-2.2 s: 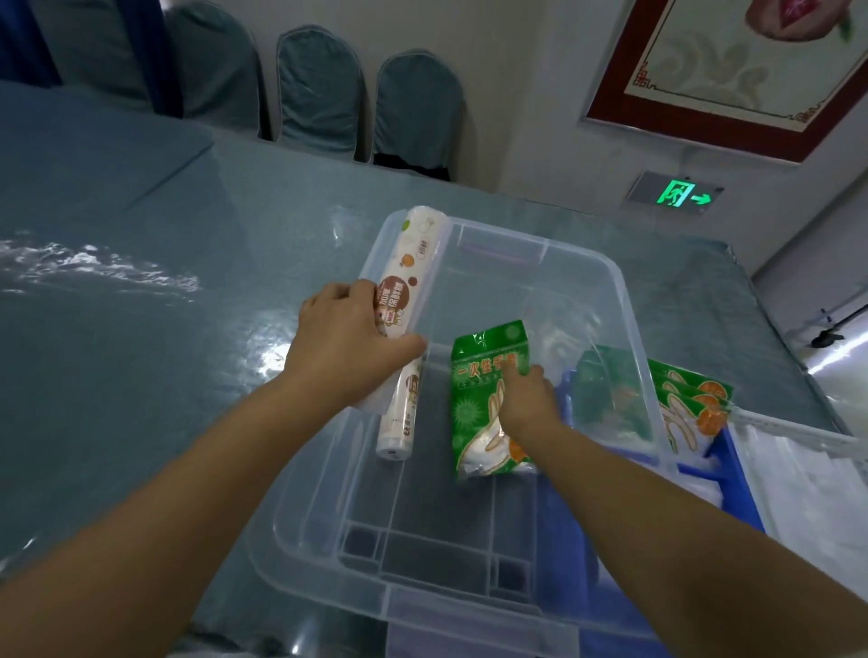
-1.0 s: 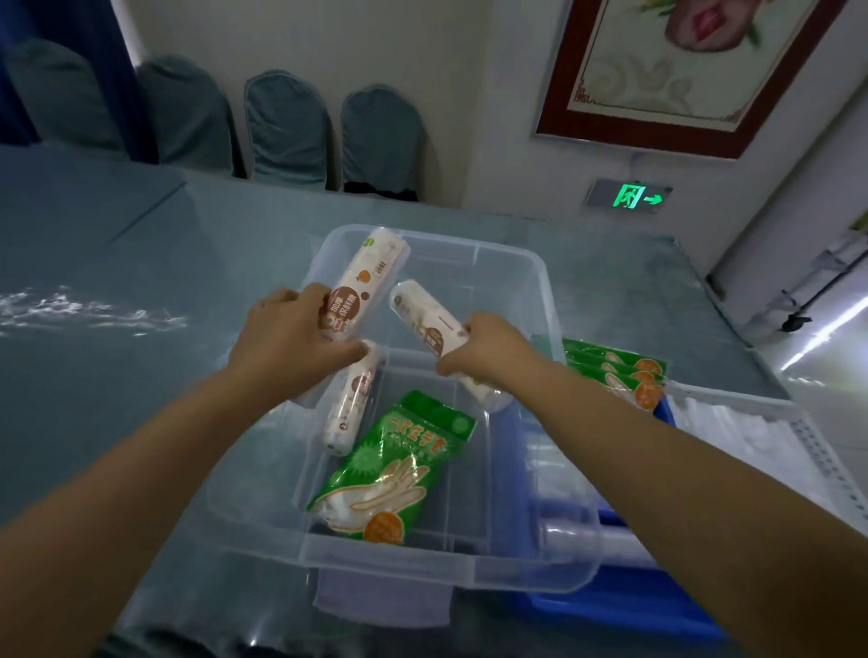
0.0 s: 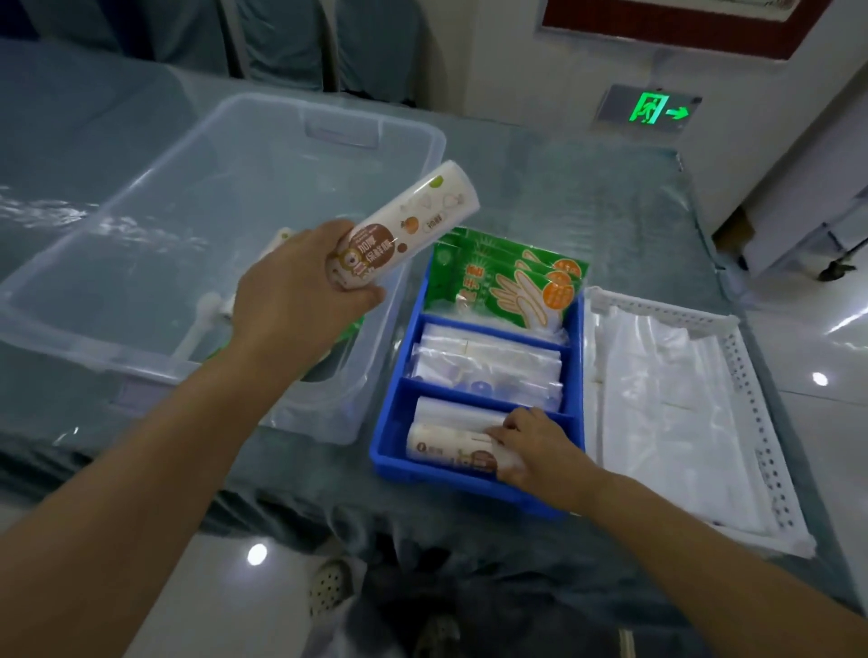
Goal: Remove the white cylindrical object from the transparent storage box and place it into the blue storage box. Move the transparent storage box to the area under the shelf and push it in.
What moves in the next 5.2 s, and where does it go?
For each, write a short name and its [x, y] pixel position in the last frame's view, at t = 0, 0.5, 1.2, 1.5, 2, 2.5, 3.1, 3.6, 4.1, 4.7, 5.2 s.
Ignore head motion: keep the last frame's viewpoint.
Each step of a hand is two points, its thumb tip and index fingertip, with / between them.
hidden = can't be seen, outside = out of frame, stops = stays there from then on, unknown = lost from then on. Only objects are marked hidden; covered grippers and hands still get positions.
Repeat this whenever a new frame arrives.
large white roll with printed label: [397, 231] [398, 231] [544, 320] [498, 412] [509, 436] [443, 428] hidden hidden hidden hidden hidden
small white roll with printed label: [464, 452] [479, 465] [479, 465] [479, 465] [479, 465] [479, 465] [479, 465] [479, 465] [479, 465] [479, 465] hidden
plain white film roll: [468, 417] [493, 427] [577, 411] [651, 378] [625, 369] [492, 421] [504, 435] [504, 435] [504, 435] [504, 435] hidden
green disposable glove packet: [339, 335] [339, 335] [339, 335] [339, 335] [339, 335] [339, 335] [339, 335] [85, 300] [76, 270] outside outside
transparent storage box: [231, 258] [231, 258] [231, 258] [231, 258] [231, 258] [231, 258] [285, 272] [313, 279] [367, 230] outside outside
slim white roll with printed label: [267, 258] [267, 258] [267, 258] [267, 258] [267, 258] [267, 258] [258, 268] [249, 277] [283, 207] [837, 431] outside
left hand: [387, 284]/[362, 229] [392, 283]/[366, 227] [481, 369]/[482, 300] [475, 420]/[475, 383] [482, 428]/[487, 407] [387, 335]/[397, 319] [173, 271]/[190, 258] [57, 219]/[53, 215] [39, 112]/[48, 89] outside outside
right hand: [492, 469]/[483, 423] [414, 416]/[403, 394] [558, 417]/[587, 381] [633, 379]/[697, 348] [614, 364]/[663, 335] [460, 432]/[461, 378] [418, 296]/[417, 319] [339, 276]/[357, 275] [441, 276]/[456, 263] unknown

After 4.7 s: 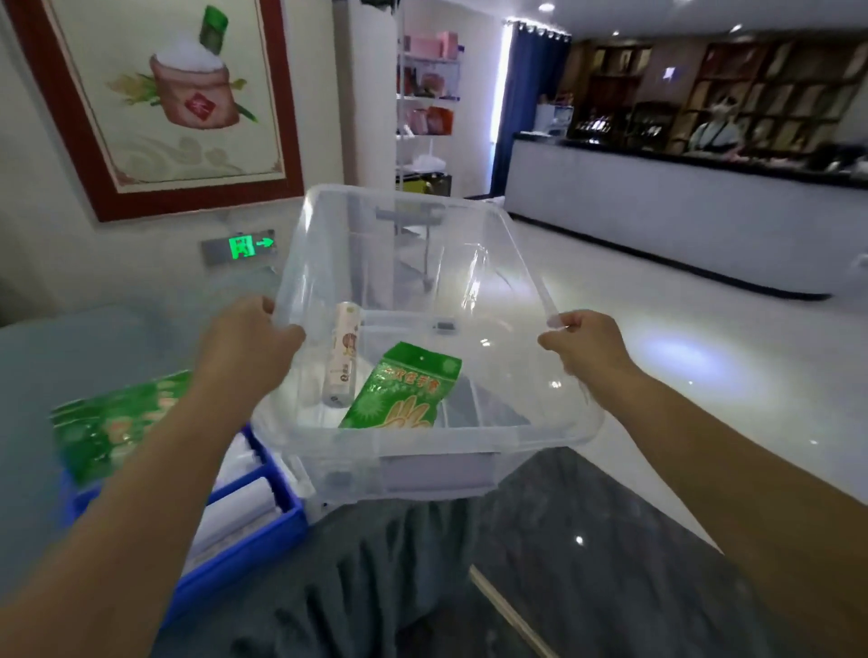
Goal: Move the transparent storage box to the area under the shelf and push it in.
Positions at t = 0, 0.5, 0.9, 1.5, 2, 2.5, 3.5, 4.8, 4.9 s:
green disposable glove packet: [403, 391] [573, 359] [578, 321] [584, 281] [553, 248] [547, 224] [516, 190] [480, 167] [477, 167]
transparent storage box: [423, 346] [597, 325] [597, 285] [599, 248] [562, 221] [555, 201] [520, 172] [481, 154] [478, 154]
slim white roll with printed label: [342, 354] [535, 332] [551, 300] [566, 265] [538, 237] [535, 215] [507, 183] [473, 163] [470, 163]
left hand: [296, 328]/[288, 321] [517, 305]/[503, 298] [538, 281]/[533, 281] [554, 258]/[545, 255] [530, 231]/[522, 230] [527, 211]/[521, 211] [500, 184]/[496, 185] [467, 166]/[464, 167] [465, 166]/[461, 167]
right hand: [541, 341]/[543, 327] [678, 338]/[681, 331] [655, 311]/[658, 308] [633, 270]/[635, 268] [589, 238]/[590, 237] [576, 218]/[577, 218] [537, 186]/[536, 184] [493, 164]/[492, 163] [490, 164]/[488, 163]

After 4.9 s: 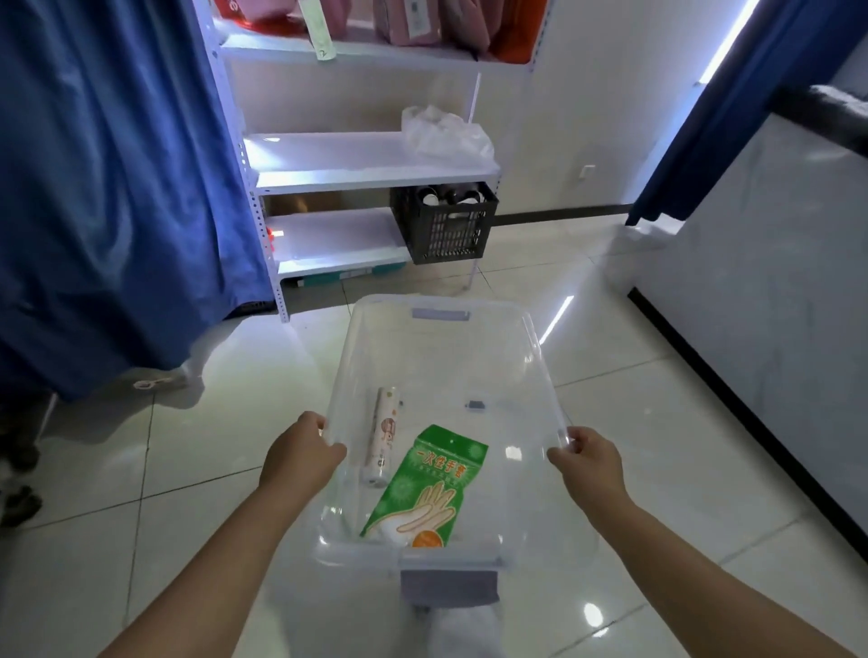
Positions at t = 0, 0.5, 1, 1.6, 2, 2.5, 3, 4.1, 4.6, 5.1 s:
green disposable glove packet: [427, 488] [414, 347] [379, 296] [358, 312] [347, 340] [339, 351] stops
transparent storage box: [445, 438] [418, 278] [365, 228] [342, 263] [340, 306] [336, 326] [338, 312] stops
transparent box lid: hidden hidden [340, 239] [340, 239] [340, 239] [340, 239] [338, 234] [338, 291] [333, 317] [331, 321]
slim white roll with printed label: [382, 436] [375, 297] [334, 254] [322, 297] [322, 336] [321, 351] stops
left hand: [339, 444]/[325, 427] [355, 292]/[336, 291] [316, 240]/[312, 247] [329, 288]/[329, 296] [344, 329]/[345, 333] [359, 341]/[357, 348] [347, 324]/[340, 327] [312, 324]/[306, 315] [331, 341]/[333, 325] [342, 338]/[354, 325]
right hand: [554, 456]/[551, 440] [487, 256]/[484, 248] [413, 199]/[409, 197] [362, 227]/[361, 227] [350, 271]/[343, 271] [353, 288]/[349, 287] [363, 252]/[361, 248] [362, 310]/[362, 307] [371, 350]/[366, 340] [387, 313]/[404, 316]

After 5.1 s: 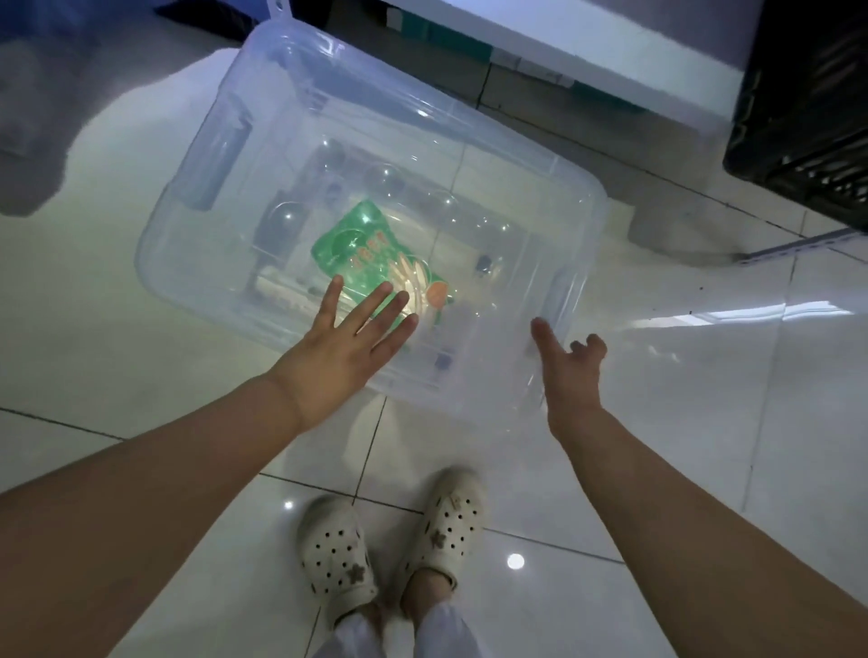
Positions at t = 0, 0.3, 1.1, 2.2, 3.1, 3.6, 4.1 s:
green disposable glove packet: [378, 266] [378, 266] [378, 266] [392, 276] [511, 129] outside outside
transparent storage box: [377, 237] [377, 237] [377, 237] [411, 226] hidden hidden hidden
transparent box lid: [373, 220] [379, 222] [429, 231] [422, 247] [664, 23] outside outside
slim white roll with printed label: [292, 294] [292, 294] [292, 294] [318, 303] [389, 56] outside outside
left hand: [344, 338]/[406, 310] [364, 354]/[431, 316] [230, 171]/[179, 136] [208, 196]/[188, 223] unknown
right hand: [534, 317]/[573, 335] [563, 311]/[574, 325] [383, 257]/[398, 208] [552, 291]/[563, 307] outside outside outside

